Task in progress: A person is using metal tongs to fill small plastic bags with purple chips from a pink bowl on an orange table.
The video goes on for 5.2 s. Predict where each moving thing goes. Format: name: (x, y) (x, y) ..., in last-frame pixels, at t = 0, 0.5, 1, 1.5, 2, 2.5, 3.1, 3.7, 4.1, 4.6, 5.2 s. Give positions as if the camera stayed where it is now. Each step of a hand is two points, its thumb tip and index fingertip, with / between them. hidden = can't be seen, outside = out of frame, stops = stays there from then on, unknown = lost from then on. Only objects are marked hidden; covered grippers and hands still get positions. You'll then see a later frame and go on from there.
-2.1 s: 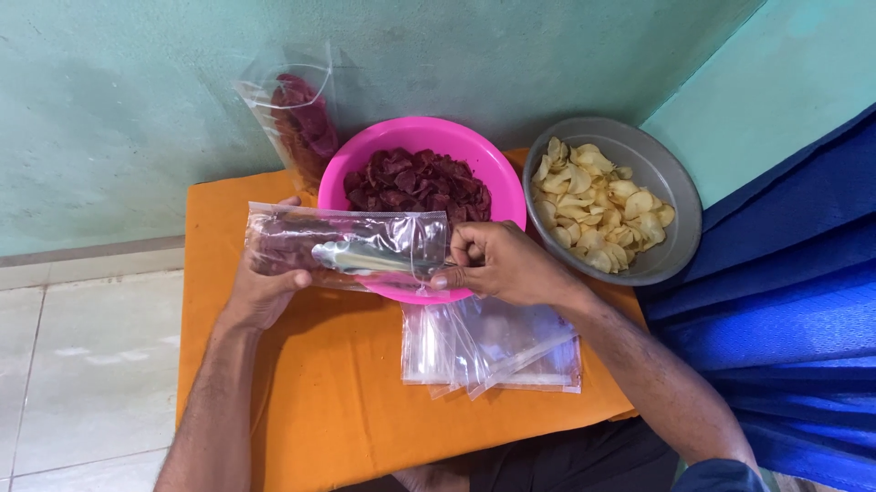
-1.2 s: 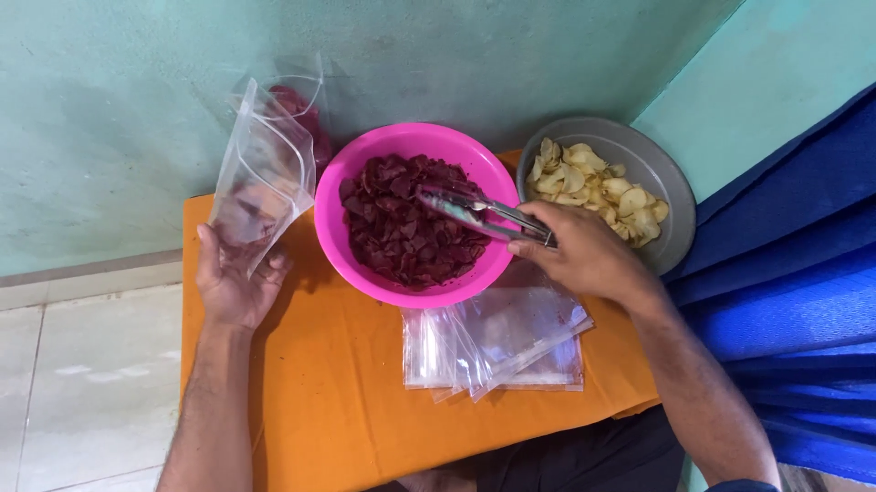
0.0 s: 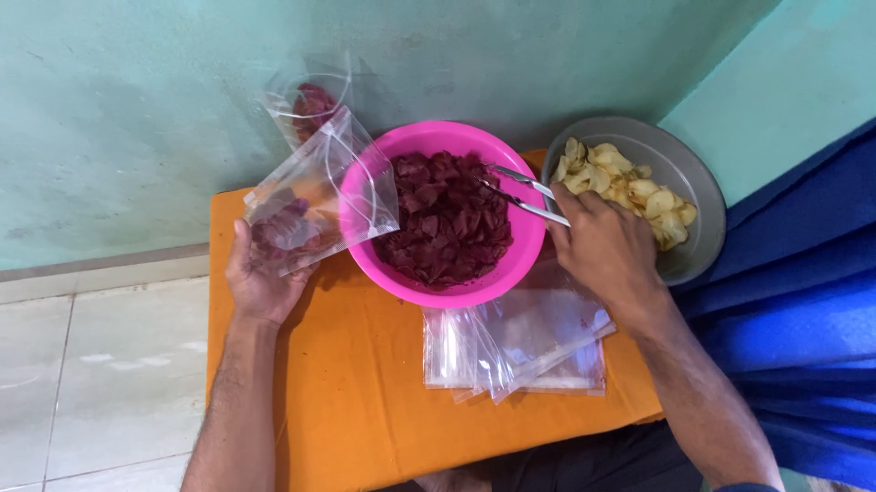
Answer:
clear plastic bag with purple chips: (319, 198) (324, 200) (322, 198) (328, 200) (356, 221) (361, 248) (363, 256) (307, 197) (280, 188) (301, 193) (347, 223)
metal tongs: (531, 195) (514, 228) (507, 253) (518, 228) (512, 237) (462, 260) (433, 274) (509, 229) (526, 220) (502, 202) (492, 227)
left hand: (227, 209)/(293, 202) (234, 210)/(305, 197) (233, 212)/(301, 198) (237, 207)/(300, 206) (271, 224)/(306, 222) (282, 234)/(308, 224) (288, 246)/(311, 206) (222, 217)/(268, 204) (206, 215)/(263, 217) (211, 211)/(272, 211) (253, 212)/(306, 214)
right hand: (552, 225)/(554, 190) (534, 254)/(528, 220) (534, 270)/(522, 244) (547, 251)/(543, 226) (553, 267)/(539, 242) (505, 277)/(488, 250) (471, 288)/(453, 265) (536, 266)/(533, 223) (531, 249)/(533, 206) (527, 237)/(523, 207) (537, 249)/(520, 234)

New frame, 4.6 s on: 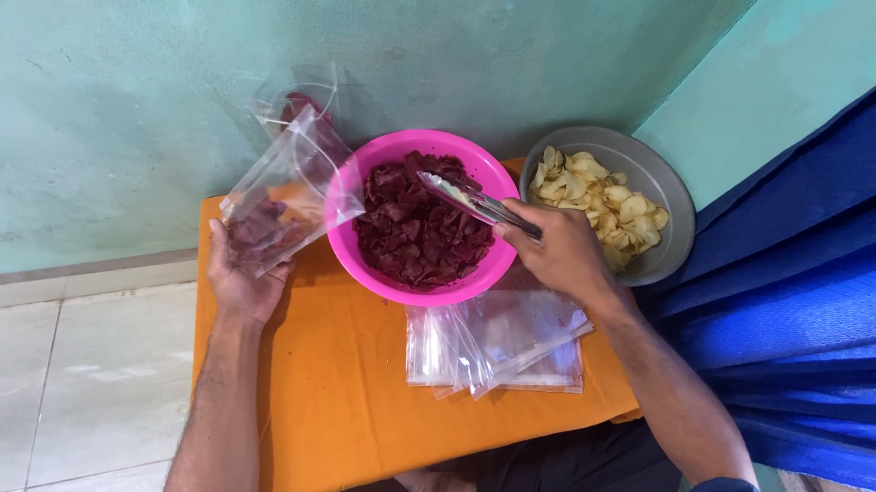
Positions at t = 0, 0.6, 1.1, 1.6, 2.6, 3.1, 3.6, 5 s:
clear plastic bag with purple chips: (287, 195) (331, 223) (348, 235) (350, 237) (353, 242) (354, 238) (353, 244) (351, 249)
metal tongs: (479, 205) (469, 228) (431, 244) (416, 244) (415, 251) (431, 237) (432, 247) (397, 251)
left hand: (200, 212)/(259, 213) (240, 212)/(292, 215) (256, 219)/(298, 222) (268, 234)/(295, 206) (270, 236)/(298, 206) (266, 230)/(297, 202) (266, 229)/(300, 207) (266, 237)/(304, 211)
right hand: (502, 237)/(499, 209) (511, 248)/(496, 235) (465, 257)/(459, 241) (443, 256)/(441, 243) (446, 278)/(433, 250) (458, 260)/(453, 224) (461, 267)/(449, 238) (436, 269)/(443, 254)

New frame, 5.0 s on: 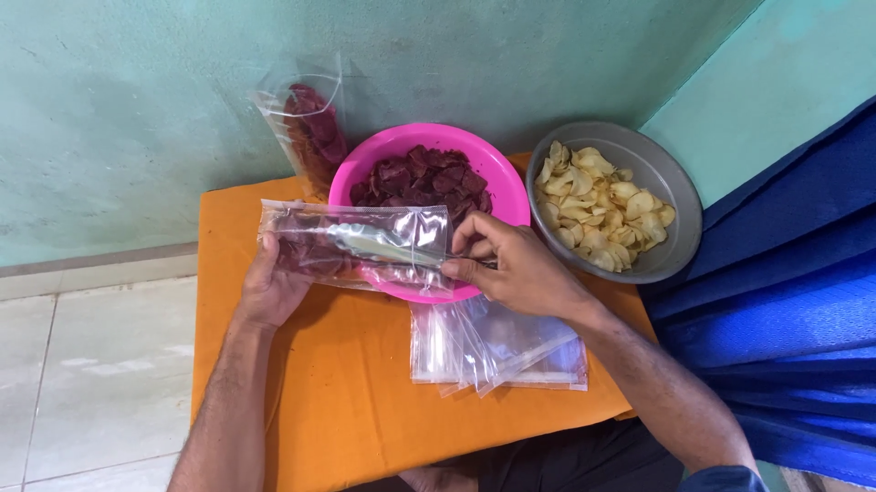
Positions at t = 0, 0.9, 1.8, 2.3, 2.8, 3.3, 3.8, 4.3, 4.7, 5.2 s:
metal tongs: (404, 249) (449, 244) (446, 255) (442, 263) (413, 251) (395, 240) (449, 235) (420, 245) (434, 247) (404, 238)
left hand: (268, 233)/(307, 206) (275, 229)/(296, 200) (272, 230)/(297, 201) (273, 231)/(299, 203) (269, 228)/(309, 218) (284, 238)/(301, 208) (280, 234)/(295, 213) (282, 232)/(300, 214) (281, 233)/(304, 213) (288, 238)/(307, 222)
right hand: (444, 267)/(450, 251) (479, 248)/(473, 238) (491, 272)/(482, 258) (479, 273)/(471, 257) (450, 270)/(444, 247) (437, 257)/(430, 235) (481, 266)/(478, 225) (453, 259)/(448, 237) (472, 270)/(466, 242) (438, 263)/(439, 243)

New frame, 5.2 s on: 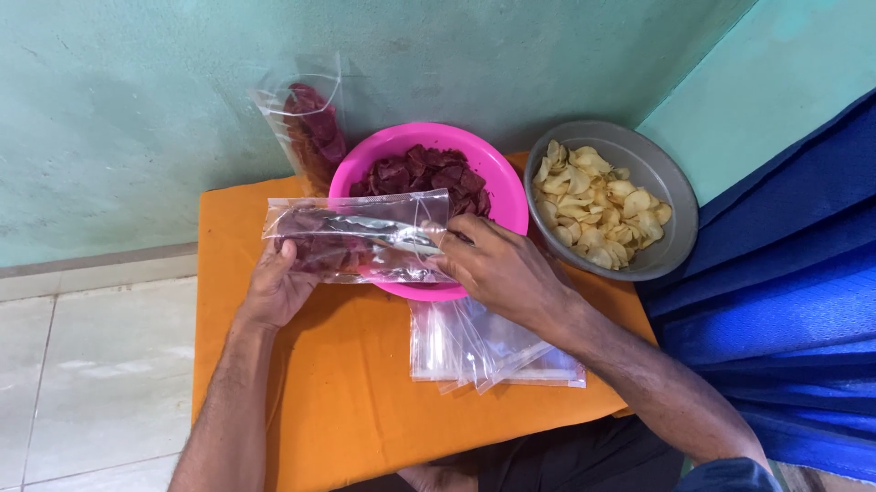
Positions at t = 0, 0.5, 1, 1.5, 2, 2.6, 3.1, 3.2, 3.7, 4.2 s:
clear plastic bag with purple chips: (356, 238) (356, 237) (356, 244) (355, 238) (349, 236) (281, 193) (282, 190) (279, 182) (324, 251) (242, 232)
metal tongs: (404, 235) (455, 245) (452, 255) (412, 246) (392, 241) (497, 225) (480, 230) (481, 230) (489, 230) (489, 230)
left hand: (288, 236)/(307, 220) (287, 239)/(296, 210) (291, 239)/(299, 207) (287, 240)/(303, 207) (304, 247)/(296, 213) (205, 225)/(253, 212) (216, 230)/(261, 222) (224, 231)/(261, 218) (262, 248)/(323, 233) (174, 258)/(221, 206)
right hand: (437, 260)/(438, 240) (485, 264)/(480, 233) (494, 275)/(478, 254) (453, 264)/(442, 249) (439, 253)/(437, 244) (521, 262)/(528, 219) (499, 228)/(509, 208) (495, 234)/(501, 209) (281, 344)/(312, 208) (240, 285)/(270, 189)

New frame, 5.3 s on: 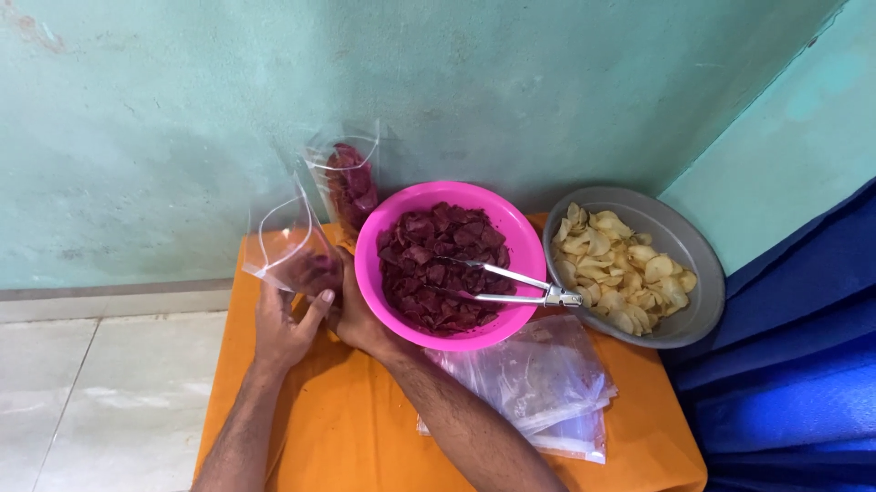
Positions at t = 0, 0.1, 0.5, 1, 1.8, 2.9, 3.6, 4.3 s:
clear plastic bag with purple chips: (294, 246) (294, 245) (301, 244) (293, 243) (290, 252) (281, 261) (299, 262) (294, 258)
left hand: (332, 295)/(298, 258) (346, 293)/(315, 266) (346, 289)/(317, 239) (344, 283)/(320, 241) (340, 295)/(313, 243) (325, 298)/(308, 232) (300, 306)/(290, 231) (314, 291)/(296, 245)
right hand: (311, 303)/(331, 238) (306, 294)/(324, 247) (302, 289)/(320, 254) (323, 295)/(335, 229) (316, 305)/(334, 249) (311, 312)/(326, 278) (289, 312)/(312, 267) (302, 301)/(330, 263)

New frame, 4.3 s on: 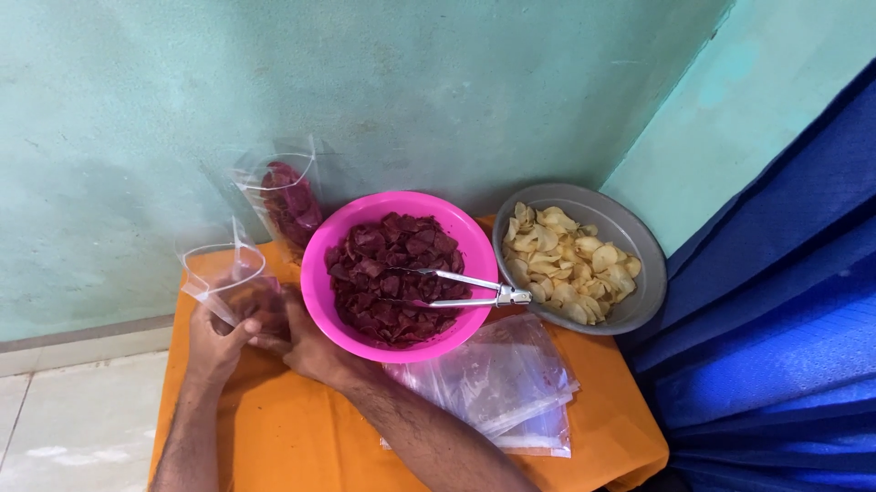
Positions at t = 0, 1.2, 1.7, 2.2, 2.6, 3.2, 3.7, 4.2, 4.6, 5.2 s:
clear plastic bag with purple chips: (235, 287) (264, 261) (279, 259) (275, 264) (254, 275) (251, 283) (250, 251) (241, 298) (182, 290) (197, 310)
left hand: (260, 319)/(239, 273) (186, 260)/(228, 277) (171, 262)/(233, 276) (188, 268)/(226, 284) (183, 268)/(236, 268) (170, 264)/(232, 264) (218, 279)/(213, 276) (284, 344)/(215, 254) (196, 300)/(179, 269) (82, 363)/(160, 252)
right hand: (246, 331)/(275, 288) (236, 322)/(252, 267) (260, 306)/(271, 331) (254, 309)/(265, 332) (254, 299)/(264, 313) (256, 314)/(261, 326) (259, 318)/(267, 314) (265, 337)/(240, 315) (237, 349)/(272, 275) (253, 356)/(264, 307)

